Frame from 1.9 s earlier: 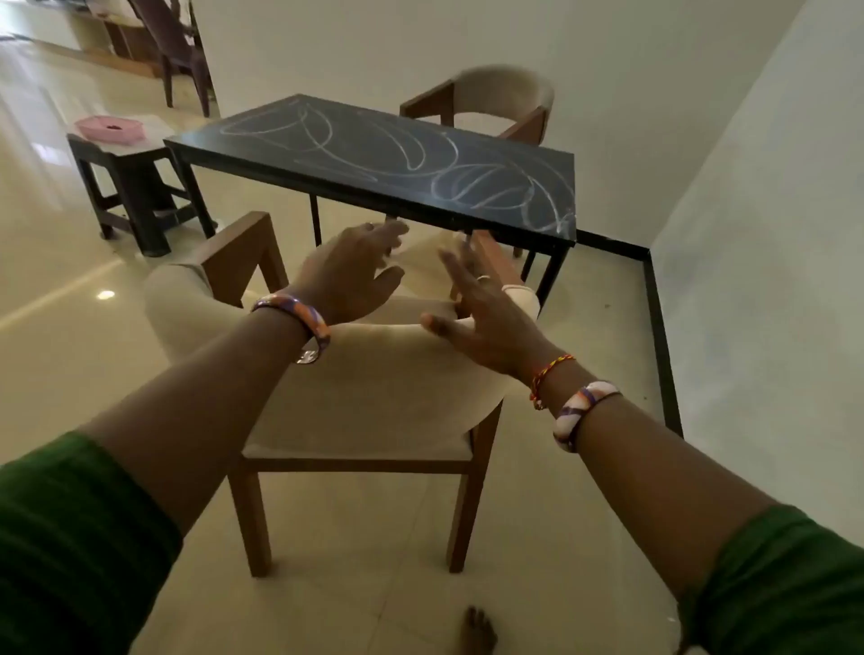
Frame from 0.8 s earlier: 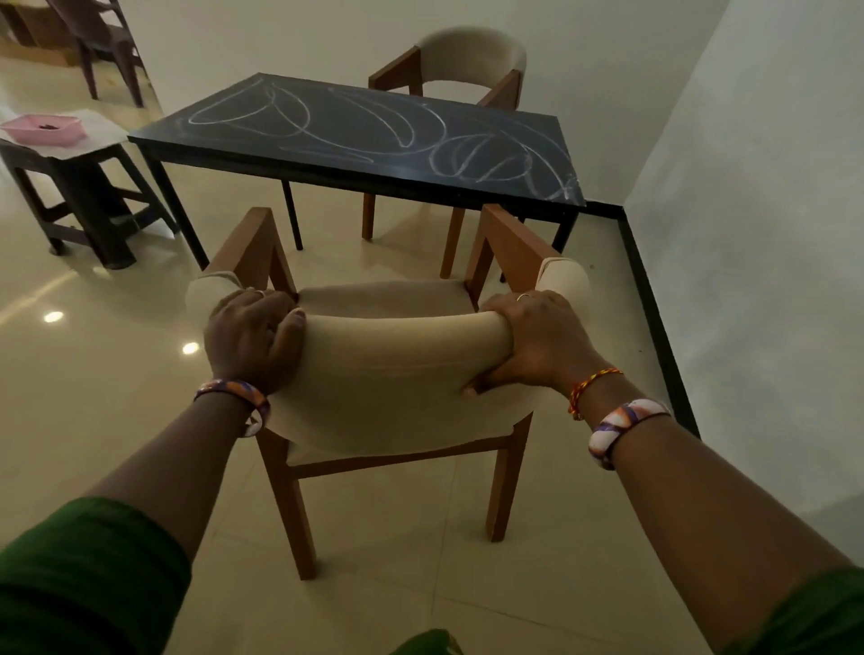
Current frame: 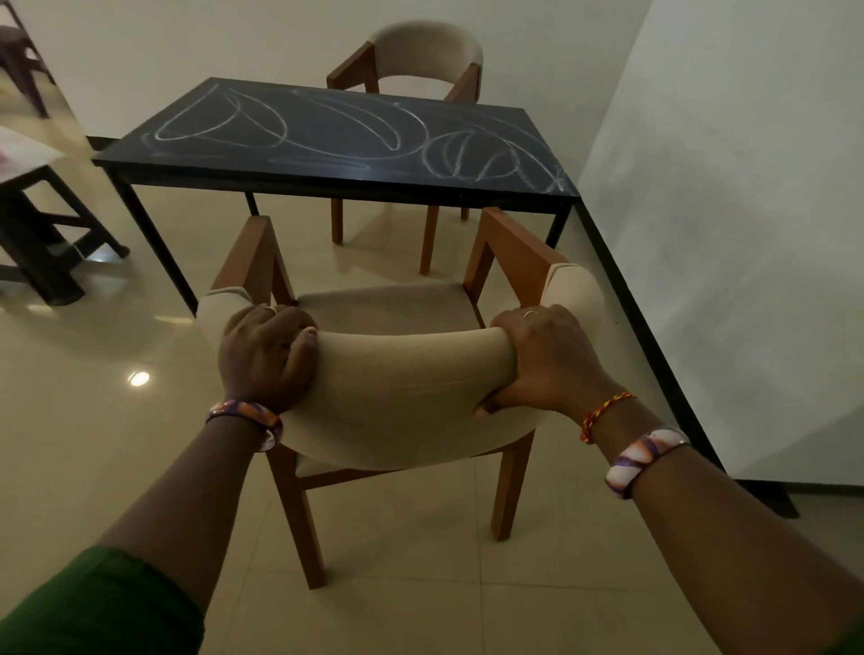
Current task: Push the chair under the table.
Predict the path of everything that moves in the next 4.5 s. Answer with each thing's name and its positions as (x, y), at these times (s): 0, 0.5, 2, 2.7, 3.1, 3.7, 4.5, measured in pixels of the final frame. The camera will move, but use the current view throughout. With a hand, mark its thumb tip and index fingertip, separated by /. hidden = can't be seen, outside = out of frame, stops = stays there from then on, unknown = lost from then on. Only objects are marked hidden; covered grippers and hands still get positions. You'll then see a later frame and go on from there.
beige wooden armchair: (402, 378) (377, 372) (416, 342) (370, 351) (326, 345) (306, 320) (301, 321)
left hand: (307, 321)/(308, 329) (264, 312)/(281, 316) (354, 280)/(338, 303) (339, 295)/(330, 310) (269, 286)/(269, 302) (255, 254)/(259, 277) (254, 257)/(258, 287)
right hand: (464, 404)/(481, 330) (416, 406)/(453, 342) (497, 268)/(495, 300) (438, 287)/(455, 312) (362, 292)/(392, 311) (357, 259)/(384, 290) (362, 263)/(386, 292)

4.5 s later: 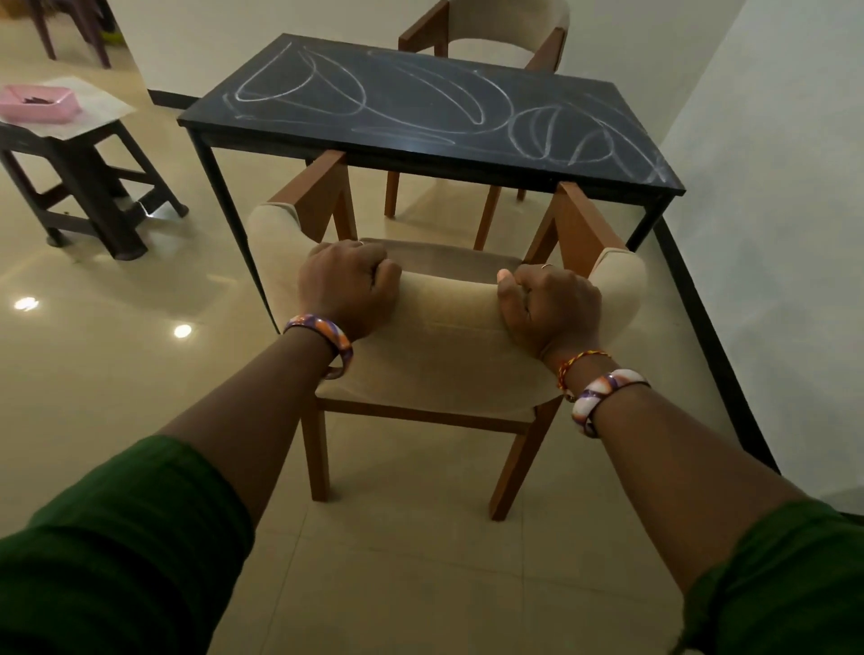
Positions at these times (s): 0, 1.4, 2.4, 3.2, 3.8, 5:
beige wooden armchair: (435, 324) (492, 352) (300, 372) stops
left hand: (387, 249)/(384, 281) (595, 302)/(559, 273) (598, 240)/(575, 228) (684, 124)/(662, 128) (625, 62)/(611, 64) (555, 44)/(539, 36)
right hand: (507, 265)/(512, 294) (580, 316)/(576, 266) (595, 254)/(560, 214) (685, 120)/(670, 125) (633, 71)/(622, 76) (566, 38)/(555, 34)

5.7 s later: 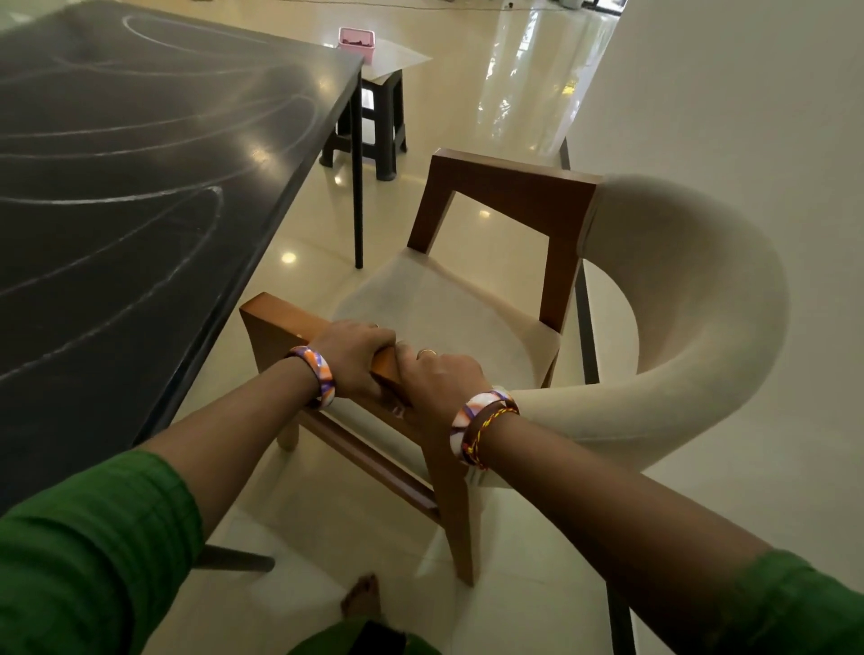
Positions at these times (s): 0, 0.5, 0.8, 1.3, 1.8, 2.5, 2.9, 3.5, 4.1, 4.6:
beige wooden armchair: (499, 344) (519, 358) (521, 373) (535, 360) (529, 343) (549, 321) (555, 305) (551, 320) (524, 313) (492, 306)
left hand: (398, 393)/(392, 354) (534, 454)/(519, 387) (648, 443)/(618, 374) (693, 436)/(634, 362) (729, 388)/(680, 335) (754, 354)/(711, 315) (773, 334)/(729, 301) (496, 383)/(496, 337) (448, 366)/(453, 332) (356, 318)/(365, 294)
right hand: (386, 391)/(392, 329) (531, 452)/(519, 377) (682, 432)/(660, 338) (691, 409)/(669, 337) (737, 383)/(705, 314) (736, 348)/(724, 303) (765, 312)/(754, 268) (589, 411)/(599, 358) (530, 372)/(543, 332) (435, 336)/(443, 315)

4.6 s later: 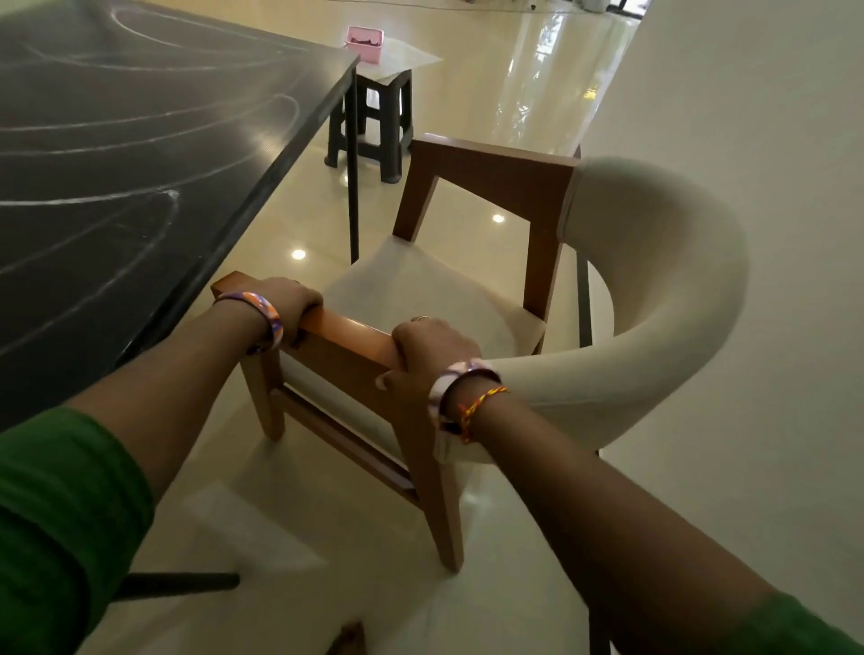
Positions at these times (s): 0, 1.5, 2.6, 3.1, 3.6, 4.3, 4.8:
beige wooden armchair: (466, 331) (560, 281) (554, 248) (560, 229) (557, 208) (520, 170) (514, 156)
left hand: (305, 343)/(321, 315) (597, 178)/(577, 189) (531, 167)/(523, 181) (534, 165)/(523, 195) (530, 178)/(519, 202) (540, 164)/(555, 186) (534, 163)/(551, 185)
right hand: (380, 372)/(396, 346) (579, 167)/(555, 162) (501, 175)/(491, 195) (501, 180)/(495, 196) (517, 178)/(507, 195) (472, 161)/(446, 170) (478, 127)/(441, 165)

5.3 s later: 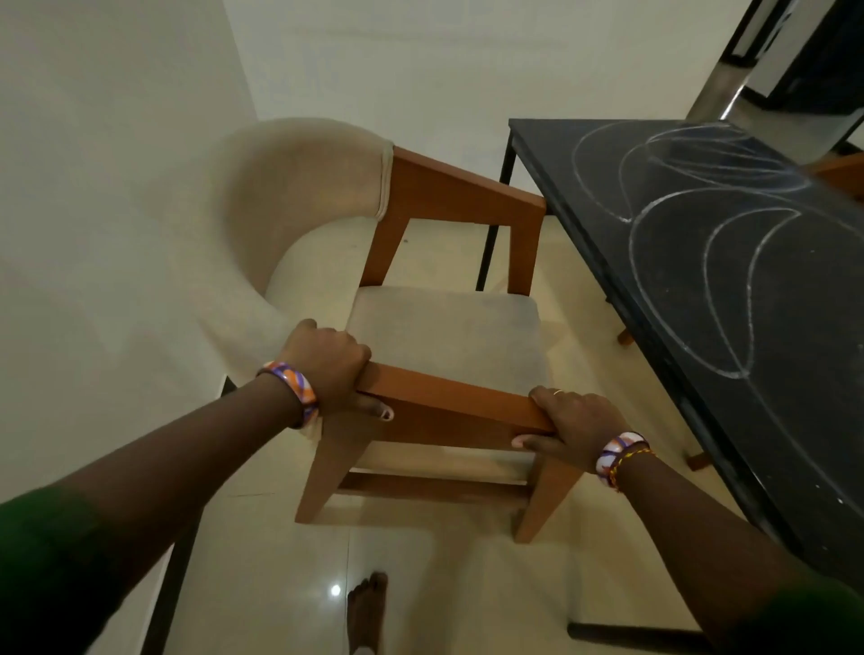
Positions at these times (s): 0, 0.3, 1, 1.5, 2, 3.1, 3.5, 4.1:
beige wooden armchair: (391, 324) (384, 335) (348, 305) (325, 341) (322, 395) (351, 386) (366, 378) (403, 356)
left hand: (396, 404)/(357, 365) (279, 292)/(260, 287) (236, 216)/(193, 206) (184, 257)/(156, 256) (189, 325)/(94, 324) (399, 461)/(368, 415) (421, 470)/(395, 417) (528, 428)/(495, 396)
right hand: (510, 438)/(526, 399) (401, 427)/(414, 365) (222, 341)/(243, 274) (205, 398)/(211, 327) (377, 484)/(377, 405) (405, 478)/(434, 435) (419, 472)/(458, 437) (524, 439)/(537, 389)

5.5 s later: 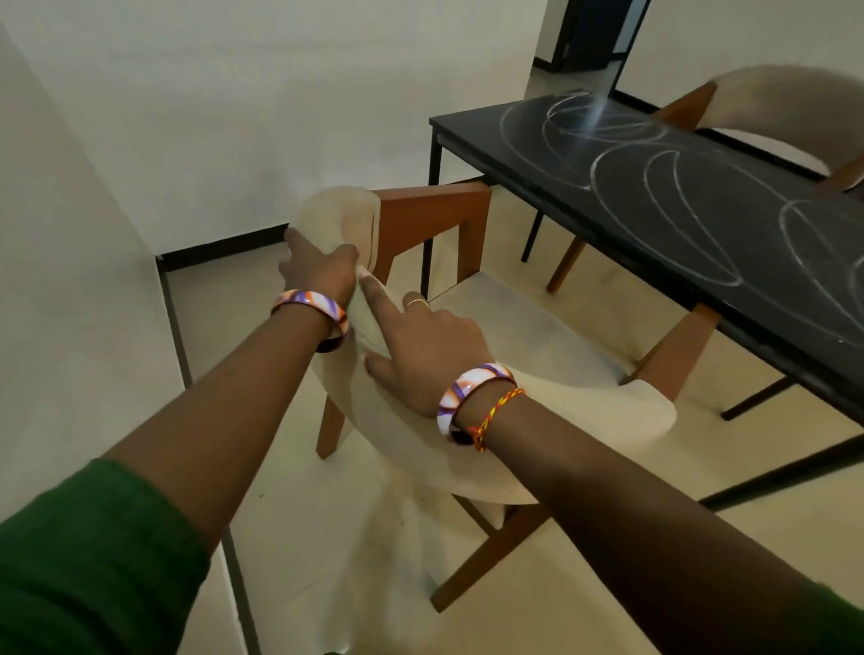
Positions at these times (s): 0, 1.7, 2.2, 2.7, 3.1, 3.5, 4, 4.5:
beige wooden armchair: (466, 365) (449, 356) (426, 330) (440, 335) (452, 323) (463, 335) (504, 349) (557, 350)
left hand: (342, 244)/(286, 225) (349, 205)/(302, 190) unknown
right hand: (357, 344)/(359, 256) (498, 325)/(509, 384) (486, 303)/(496, 358) (485, 317)/(493, 366) (512, 307)/(515, 354) (528, 329)/(516, 352) (646, 425)/(638, 366) (664, 413)/(638, 361)

